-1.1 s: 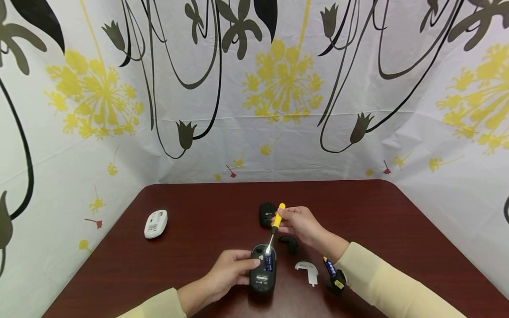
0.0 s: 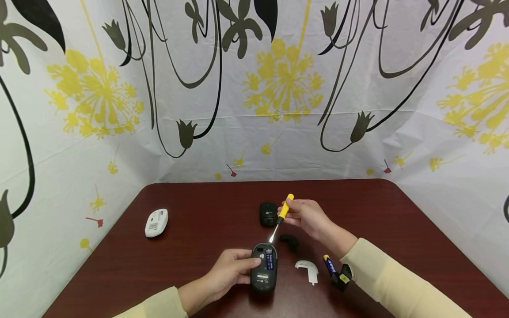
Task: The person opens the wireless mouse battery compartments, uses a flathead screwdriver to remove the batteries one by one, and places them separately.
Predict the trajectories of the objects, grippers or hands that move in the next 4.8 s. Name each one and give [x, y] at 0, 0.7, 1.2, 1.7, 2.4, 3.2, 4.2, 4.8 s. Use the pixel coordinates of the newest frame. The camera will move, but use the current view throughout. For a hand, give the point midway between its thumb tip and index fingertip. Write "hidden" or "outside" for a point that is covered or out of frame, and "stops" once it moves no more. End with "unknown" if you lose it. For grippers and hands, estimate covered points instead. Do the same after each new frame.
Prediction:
yellow flathead screwdriver: [282, 215] [306, 200] [328, 204] [332, 213] [326, 218] [326, 220] [330, 225] [330, 225]
right hand: [289, 203] [316, 184] [331, 191] [335, 203] [332, 210] [331, 214] [329, 208] [310, 210]

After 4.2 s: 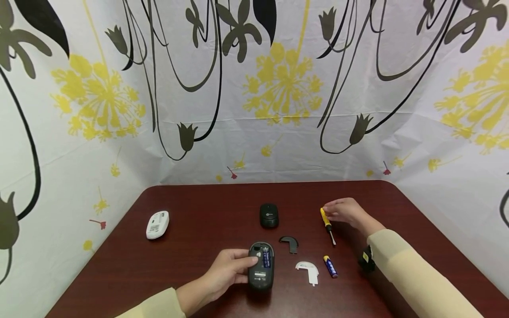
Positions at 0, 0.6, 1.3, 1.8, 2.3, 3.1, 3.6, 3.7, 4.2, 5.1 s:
black wireless mouse: [261, 266] [262, 265] [264, 265] [263, 268] [263, 270] [264, 272] [263, 271] [263, 271] [262, 271] [263, 279]
blue battery: [266, 259] [267, 258] [270, 257] [270, 259] [269, 262] [270, 261] [278, 224] [281, 216] [295, 211] [300, 222]
left hand: [264, 257] [264, 256] [266, 256] [267, 258] [266, 261] [267, 263] [266, 262] [265, 262] [264, 261] [265, 272]
right hand: [328, 209] [310, 212] [282, 232] [275, 249] [273, 255] [274, 252] [285, 219] [288, 213] [297, 202] [303, 216]

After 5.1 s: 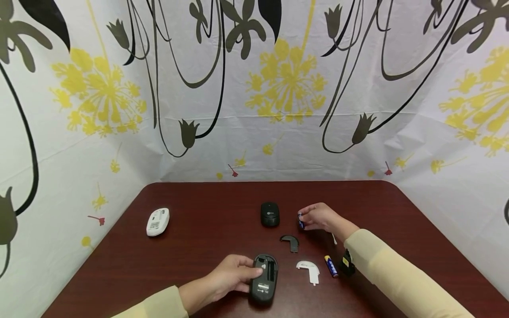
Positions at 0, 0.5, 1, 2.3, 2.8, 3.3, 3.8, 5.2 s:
left hand: [266, 271] [265, 274] [265, 273] [263, 280] [262, 280] [260, 277] [256, 253] [269, 216]
right hand: [304, 216] [306, 223] [305, 226] [305, 227] [306, 227] [307, 226] [308, 217] [281, 215]

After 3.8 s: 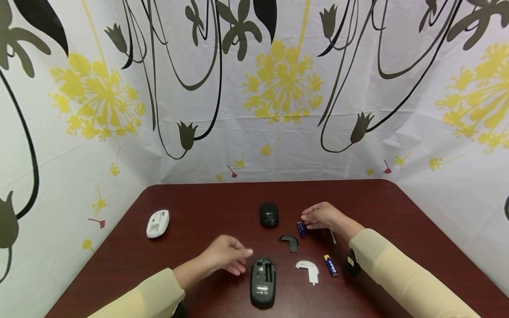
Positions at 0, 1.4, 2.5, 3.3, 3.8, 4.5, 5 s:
left hand: [255, 253] [268, 216] [270, 217] [269, 208] [269, 201] [266, 201] [265, 209]
right hand: [307, 216] [280, 215] [280, 218] [280, 207] [277, 202] [278, 203] [277, 209]

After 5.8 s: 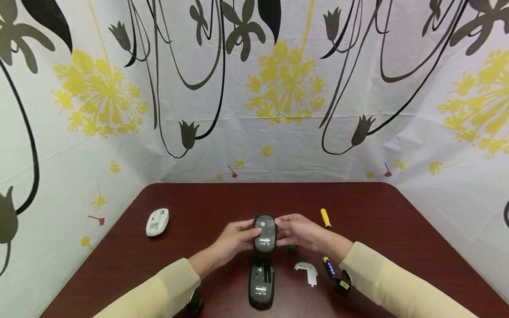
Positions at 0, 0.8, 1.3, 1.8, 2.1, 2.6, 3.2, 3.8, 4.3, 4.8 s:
black wireless mouse: [265, 234] [264, 240] [263, 241] [263, 242] stops
black curved battery cover: [269, 221] [268, 226] [266, 227] [266, 228] [266, 228] [267, 229] [267, 229] [266, 226] [268, 215] [273, 205]
left hand: [266, 225] [266, 229] [264, 230] [264, 232] stops
right hand: [276, 224] [275, 223] [269, 226] [267, 229] [267, 230] [268, 231] [268, 233] [267, 229] [271, 218] [280, 205]

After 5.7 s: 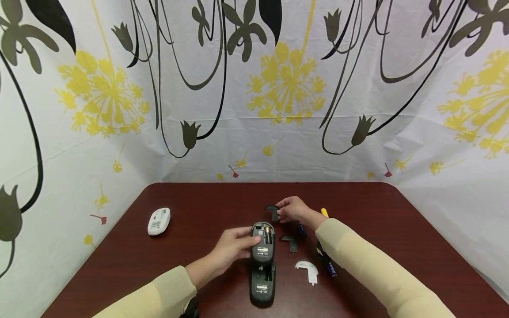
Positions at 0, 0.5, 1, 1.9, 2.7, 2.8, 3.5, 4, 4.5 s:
yellow flathead screwdriver: [324, 213] [324, 213] [324, 213] [324, 213] [324, 213] [324, 213] [330, 224] [328, 217] [317, 207]
right hand: [282, 210] [282, 215] [282, 216] [303, 197] [331, 209] [330, 211] [327, 215] [324, 204] [313, 193]

